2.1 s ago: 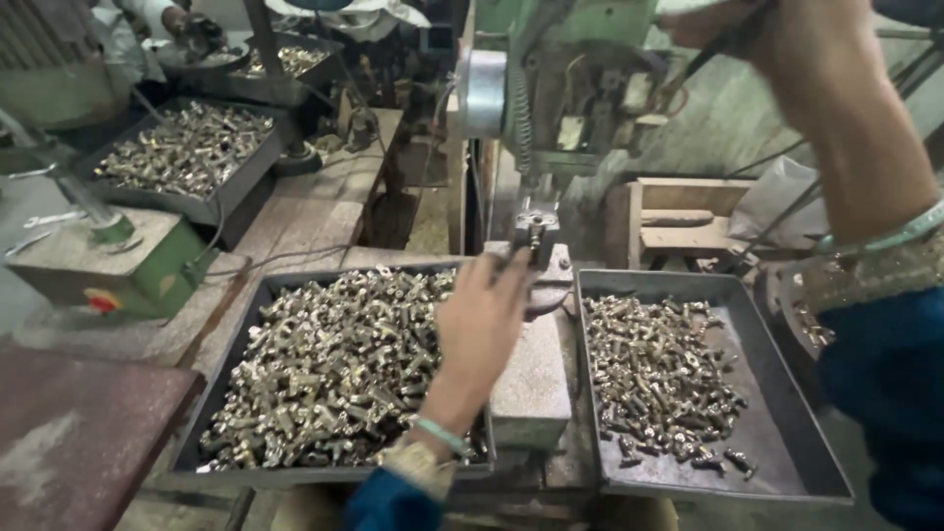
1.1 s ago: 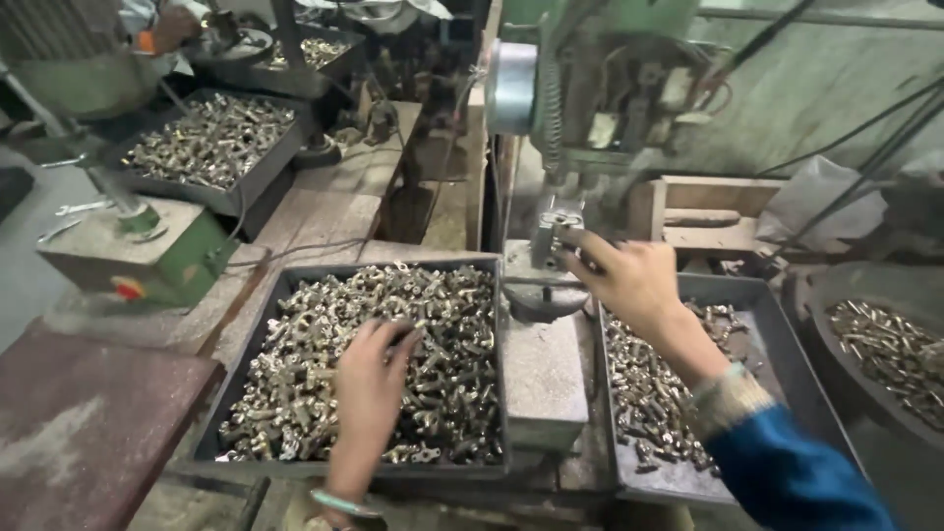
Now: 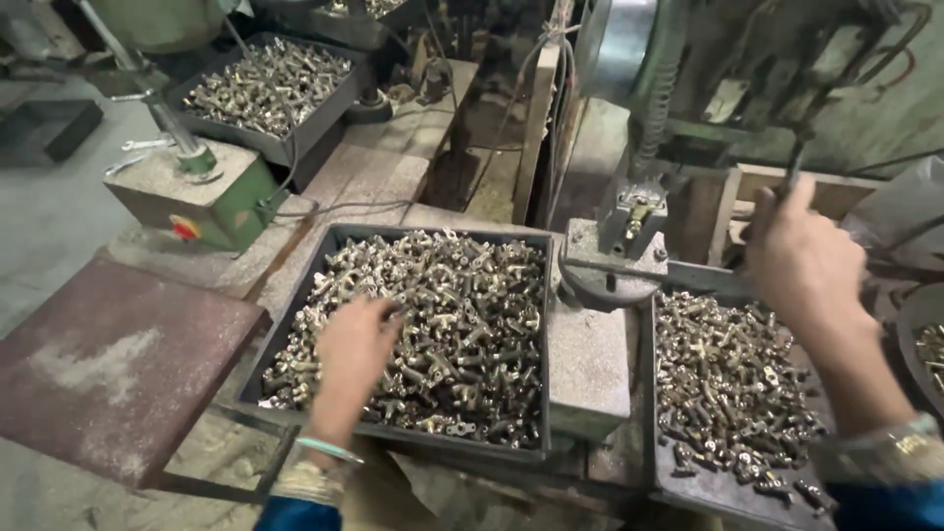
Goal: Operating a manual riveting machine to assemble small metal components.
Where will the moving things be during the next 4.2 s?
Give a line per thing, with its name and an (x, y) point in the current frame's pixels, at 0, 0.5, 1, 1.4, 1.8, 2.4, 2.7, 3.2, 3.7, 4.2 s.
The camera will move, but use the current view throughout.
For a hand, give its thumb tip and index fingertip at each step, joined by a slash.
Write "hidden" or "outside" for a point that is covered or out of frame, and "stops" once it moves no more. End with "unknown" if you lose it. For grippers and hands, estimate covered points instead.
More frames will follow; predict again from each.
black machine lever with knob: (792, 170) outside outside (852, 163) (791, 156) outside outside outside outside (805, 165)
small metal component: (392, 313) (502, 271) (637, 197) (633, 211) (633, 211) (653, 210) hidden hidden hidden hidden
small metal component: hidden hidden hidden hidden hidden hidden hidden (547, 257) (643, 213) (643, 213)
left hand: (394, 321)/(384, 309) (501, 291)/(493, 265) (624, 224)/(652, 186) (432, 269)/(430, 255) (410, 310)/(409, 302) (420, 313)/(402, 288) (413, 308)/(393, 279) (539, 272)/(535, 248) (578, 299)/(568, 267) (403, 319)/(393, 304)
right hand: (762, 196)/(796, 197) (643, 238)/(652, 211) outside/(925, 96) (876, 149)/(891, 176) (753, 187)/(774, 185) (659, 227)/(670, 211) outside/(939, 72) unknown

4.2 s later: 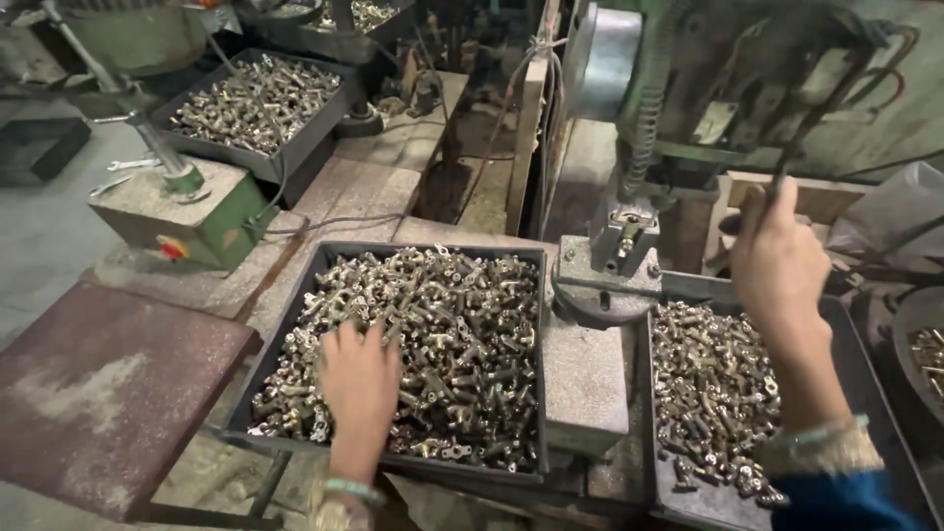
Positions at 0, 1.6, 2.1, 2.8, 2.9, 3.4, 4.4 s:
black machine lever with knob: (777, 177) (891, 5) outside (785, 180) (786, 184) outside (786, 178)
small metal component: hidden (534, 280) (639, 216) (627, 229) (627, 229) (631, 226) hidden
small metal component: hidden hidden hidden hidden hidden (564, 242) (626, 232)
left hand: (394, 338)/(384, 324) (523, 293)/(513, 273) (621, 267)/(623, 241) (381, 322)/(370, 308) (382, 312)/(371, 302) (577, 265)/(569, 247) (384, 332)/(375, 320)
right hand: (753, 190)/(777, 191) outside outside (748, 203)/(763, 207) (736, 217)/(742, 222) (641, 236)/(654, 219) (756, 211)/(782, 214)

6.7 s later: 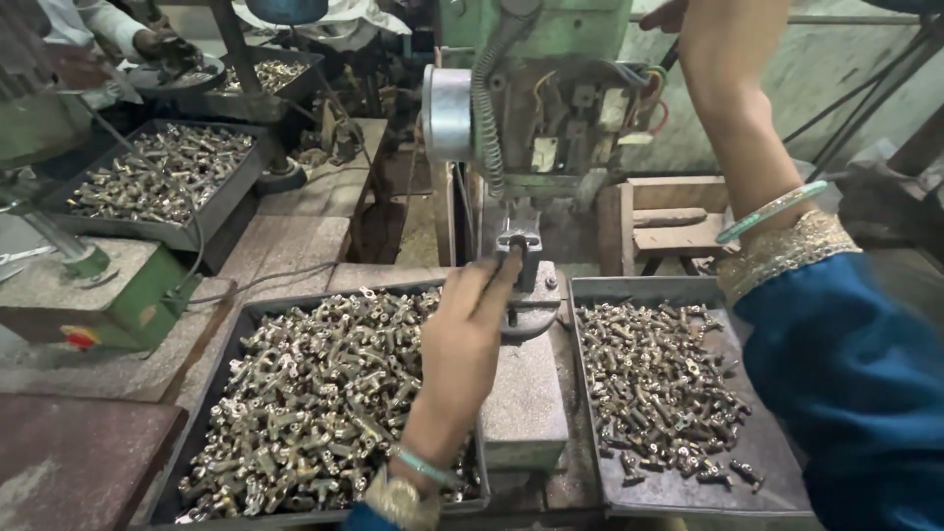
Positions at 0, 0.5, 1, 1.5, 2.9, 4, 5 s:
black machine lever with knob: (671, 56) (672, 62) (643, 197) hidden (648, 180) (691, 34) (628, 199)
small metal component: hidden hidden hidden hidden (507, 250) (547, 235) hidden
small metal component: hidden hidden hidden hidden hidden (425, 326) (506, 265)
left hand: (495, 290)/(506, 263) (515, 301)/(523, 279) (363, 431)/(358, 408) (376, 400)/(374, 379) (458, 348)/(448, 330) (414, 334)/(421, 316) (394, 397)/(387, 387)
right hand: outside outside/(673, 6) (636, 236)/(659, 238) (584, 258)/(590, 248) (663, 210)/(695, 220) (555, 259)/(561, 239) (622, 227)/(645, 223)

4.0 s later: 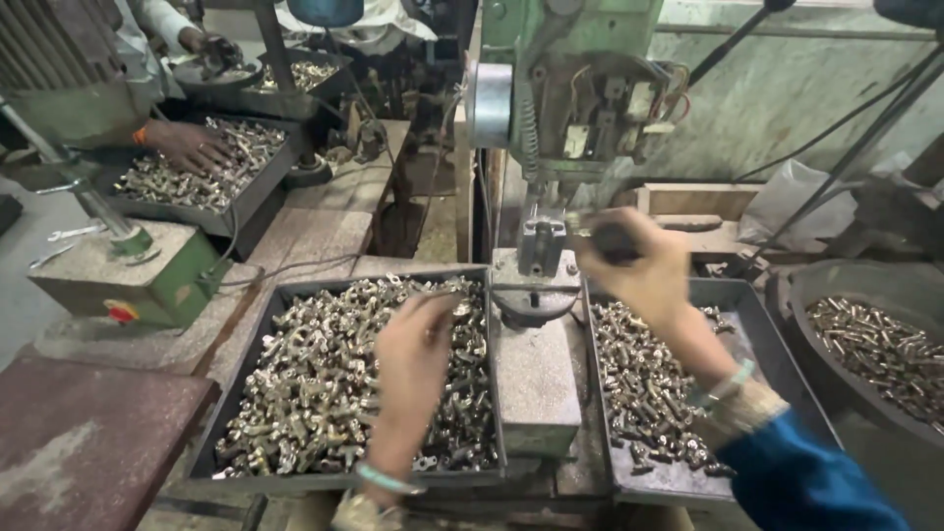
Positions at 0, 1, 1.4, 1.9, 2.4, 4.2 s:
black machine lever with knob: (727, 44) (659, 195) (719, 58) (719, 58) (686, 191) hidden
small metal component: (457, 307) (540, 252) (540, 252) hidden hidden hidden
small metal component: hidden hidden (446, 357) (547, 241) (558, 246) hidden
left hand: (447, 313)/(454, 297) (418, 377)/(411, 368) (440, 368)/(435, 350) (550, 279)/(560, 255) (381, 338)/(377, 323) (462, 319)/(461, 298)
right hand: (584, 250)/(591, 231) (648, 224)/(670, 222) (577, 255)/(587, 239) (696, 190)/(703, 176) (695, 226)/(719, 218) unknown

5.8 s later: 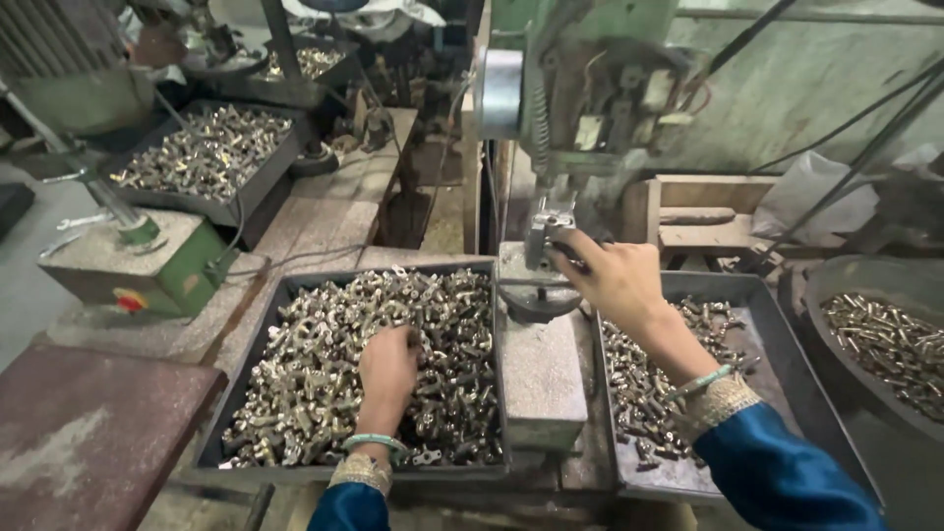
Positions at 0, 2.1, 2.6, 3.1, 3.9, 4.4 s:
black machine lever with knob: (749, 34) hidden (722, 32) (686, 182) (760, 42) (760, 42)
small metal component: hidden (561, 218) (551, 240) (551, 240) (561, 240) hidden
left hand: (419, 345)/(417, 337) (563, 236)/(558, 218) (530, 322)/(512, 279) (404, 409)/(393, 391) (413, 393)/(406, 372) (558, 273)/(549, 255)

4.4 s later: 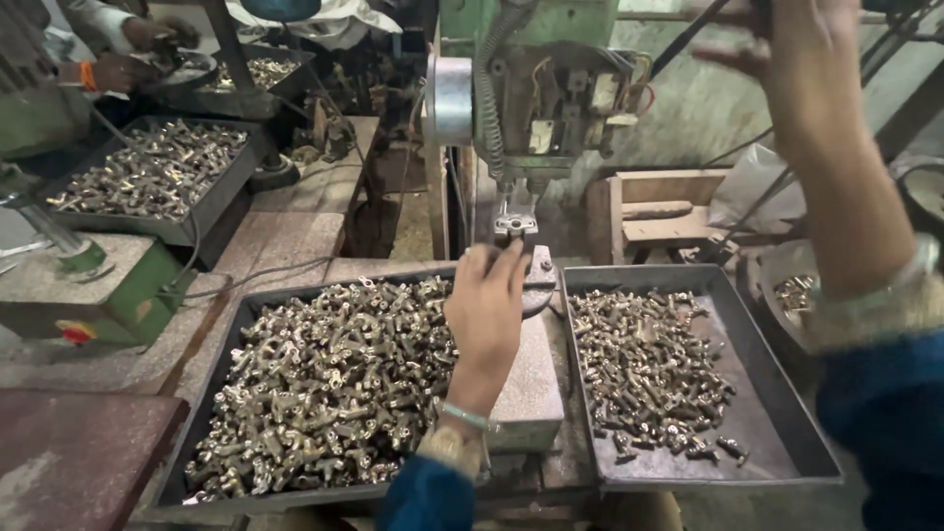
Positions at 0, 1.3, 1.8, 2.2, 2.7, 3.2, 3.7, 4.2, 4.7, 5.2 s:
black machine lever with knob: (686, 37) (686, 37) (689, 38) (692, 40) (647, 168) (671, 101) (698, 25) (688, 39) (645, 169) (683, 45)
small metal component: (515, 233) (571, 225) hidden hidden hidden hidden hidden hidden hidden hidden
small metal component: hidden (497, 244) (525, 230) (527, 237) (519, 229) (519, 229) (596, 216) hidden hidden hidden
small metal component: hidden hidden hidden hidden hidden hidden (466, 310) (526, 235) (532, 235) (519, 236)
left hand: (525, 262)/(515, 245) (501, 267)/(499, 239) (537, 231)/(523, 224) (542, 236)/(529, 223) (417, 347)/(407, 336) (428, 416)/(427, 385) (475, 330)/(453, 302) (530, 277)/(515, 247) (447, 388)/(439, 374) (441, 373)/(430, 352)
right hand: outside/(727, 7) (569, 234)/(575, 211) unknown

